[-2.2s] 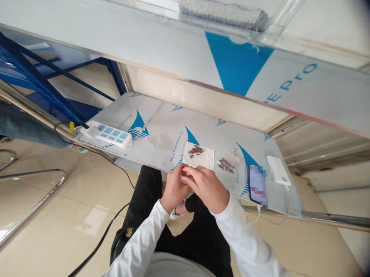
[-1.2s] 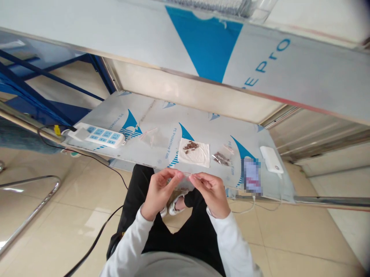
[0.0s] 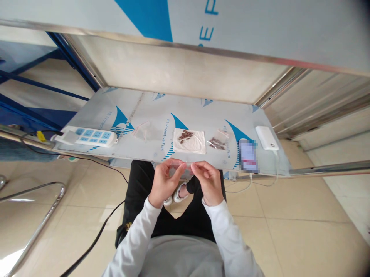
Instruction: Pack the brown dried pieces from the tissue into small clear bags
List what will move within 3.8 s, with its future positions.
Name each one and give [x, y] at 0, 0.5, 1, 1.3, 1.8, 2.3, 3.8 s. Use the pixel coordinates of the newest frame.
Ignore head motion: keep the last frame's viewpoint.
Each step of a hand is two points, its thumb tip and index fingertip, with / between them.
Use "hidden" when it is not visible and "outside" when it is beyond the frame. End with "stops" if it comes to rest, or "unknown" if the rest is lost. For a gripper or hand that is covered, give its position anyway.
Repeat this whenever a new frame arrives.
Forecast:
small clear zip bag: [185, 172] [186, 172] [187, 170] [188, 176] [218, 139] stops
small clear zip bag: hidden hidden hidden hidden hidden [143, 135] [179, 175]
left hand: [186, 166]/[185, 166] [184, 167]/[185, 169] [184, 165]/[184, 165] [185, 163]/[185, 168] [149, 143]/[148, 143] [145, 138]/[144, 138] [181, 181]/[182, 154]
right hand: [192, 166]/[191, 168] [194, 165]/[194, 170] [191, 166]/[189, 170] [195, 165]/[192, 162] [229, 138]/[239, 133] [209, 170]/[209, 165] [180, 174]/[176, 171]

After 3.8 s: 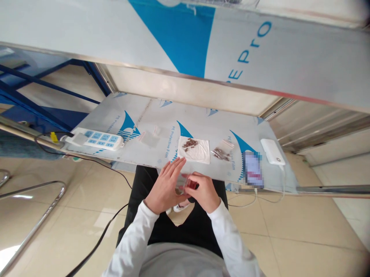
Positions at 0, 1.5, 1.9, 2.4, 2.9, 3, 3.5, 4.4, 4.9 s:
small clear zip bag: [184, 185] [174, 178] [168, 179] [167, 178] [174, 178] [172, 179] [168, 181] [177, 182] [182, 178]
left hand: [186, 191]/[188, 164] [183, 179]/[180, 174] [179, 177]/[174, 176] [177, 176]/[172, 176] [181, 178]/[179, 173] [181, 178]/[179, 173] [178, 177]/[173, 176] [187, 187]/[180, 172] [177, 173]/[177, 174]
right hand: [185, 184]/[181, 180] [177, 177]/[173, 176] [194, 147]/[193, 142] [197, 146]/[193, 145] [176, 177]/[173, 176] [177, 175]/[175, 173] [198, 149]/[197, 150] [179, 185]/[177, 183] [185, 177]/[185, 173]

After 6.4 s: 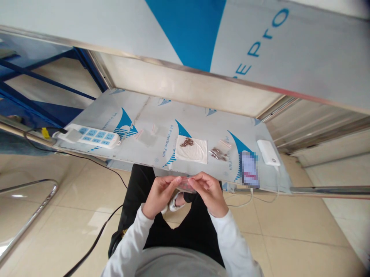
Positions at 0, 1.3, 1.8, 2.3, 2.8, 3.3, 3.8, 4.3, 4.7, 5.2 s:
small clear zip bag: [186, 185] [220, 149] stops
small clear zip bag: hidden [155, 130] [184, 171] [175, 185] [166, 182] [162, 182] [165, 177] [175, 179] [160, 182] [159, 177]
left hand: [183, 179]/[189, 180] [157, 131]/[158, 130] [182, 173]/[188, 168] [178, 187]/[175, 180] [177, 183]/[173, 176] [171, 182]/[169, 176] [175, 177]/[172, 170] [183, 181]/[182, 172] [170, 180]/[165, 175] [168, 175]/[164, 169]
right hand: [190, 182]/[191, 184] [216, 195]/[216, 187] [187, 165]/[187, 160] [185, 181]/[177, 178] [188, 151]/[189, 144] [190, 143]/[189, 142] [193, 143]/[192, 142] [174, 182]/[171, 172] [191, 143]/[190, 139] [193, 140]/[191, 139]

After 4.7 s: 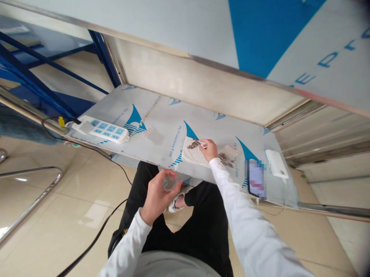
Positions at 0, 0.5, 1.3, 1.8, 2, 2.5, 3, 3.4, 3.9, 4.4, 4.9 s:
small clear zip bag: [169, 183] [168, 177] [181, 177] [165, 180] [166, 178] [179, 180] [200, 185] [203, 183] [202, 181] [202, 186] [205, 191]
brown dried piece: hidden hidden hidden hidden [200, 143] [193, 162] hidden hidden hidden hidden hidden
left hand: [179, 182]/[175, 177] [178, 177]/[174, 171] [190, 179]/[187, 173] [175, 180]/[171, 176] [177, 179]/[172, 174] [189, 183]/[185, 175] [205, 196]/[203, 173] [197, 174]/[195, 174] [198, 177]/[196, 177] [199, 180]/[198, 181] [206, 185]/[203, 186]
right hand: [200, 147]/[199, 142] [201, 143]/[199, 142] [202, 143]/[199, 141] [197, 136]/[196, 136] [199, 143]/[198, 141] [195, 163]/[194, 158] [200, 192]/[202, 195] [210, 182]/[209, 173] [202, 181]/[200, 180] [205, 181]/[201, 180] [209, 183]/[205, 185]

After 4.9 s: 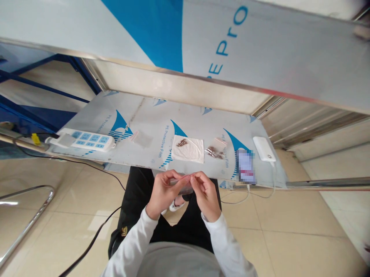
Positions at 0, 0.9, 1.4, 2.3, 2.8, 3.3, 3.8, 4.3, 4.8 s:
small clear zip bag: [186, 186] [219, 153] [217, 149] stops
small clear zip bag: hidden hidden [140, 140] [174, 178] [175, 178] [172, 174] [169, 173] [173, 175] [170, 175]
left hand: [189, 180]/[187, 181] [148, 151]/[155, 152] [138, 142]/[136, 140] [175, 180]/[175, 179] [178, 184]/[179, 185] [174, 179]/[176, 180] [176, 181]/[174, 180] [175, 180]/[173, 187] [175, 175]/[174, 168]
right hand: [191, 178]/[189, 180] [222, 144]/[222, 144] [228, 149]/[234, 144] [178, 181]/[172, 177] [180, 185]/[176, 181] [178, 187]/[173, 175] [179, 183]/[171, 179] [179, 179]/[174, 177] [177, 164]/[173, 165]

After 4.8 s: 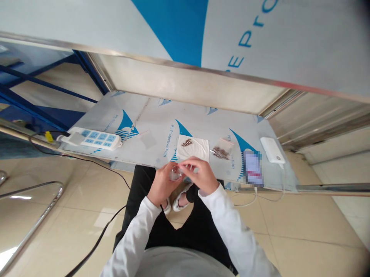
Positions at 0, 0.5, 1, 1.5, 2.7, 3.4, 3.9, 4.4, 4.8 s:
small clear zip bag: [176, 174] [167, 179] [167, 179] [178, 170] [167, 168] [172, 170] [161, 171] [164, 170] [172, 171]
left hand: [181, 175]/[181, 167] [176, 179]/[174, 176] [176, 179]/[173, 176] [187, 171]/[185, 163] [176, 166]/[171, 163] [179, 172]/[179, 165] [169, 168]/[165, 166] [171, 168]/[168, 165] [178, 171]/[175, 168]
right hand: [184, 164]/[180, 164] [187, 143]/[186, 141] [190, 143]/[189, 142] [181, 166]/[180, 162] [186, 145]/[184, 145] [175, 170]/[171, 167] [188, 142]/[186, 140] [190, 141]/[188, 141] [189, 147]/[189, 146]

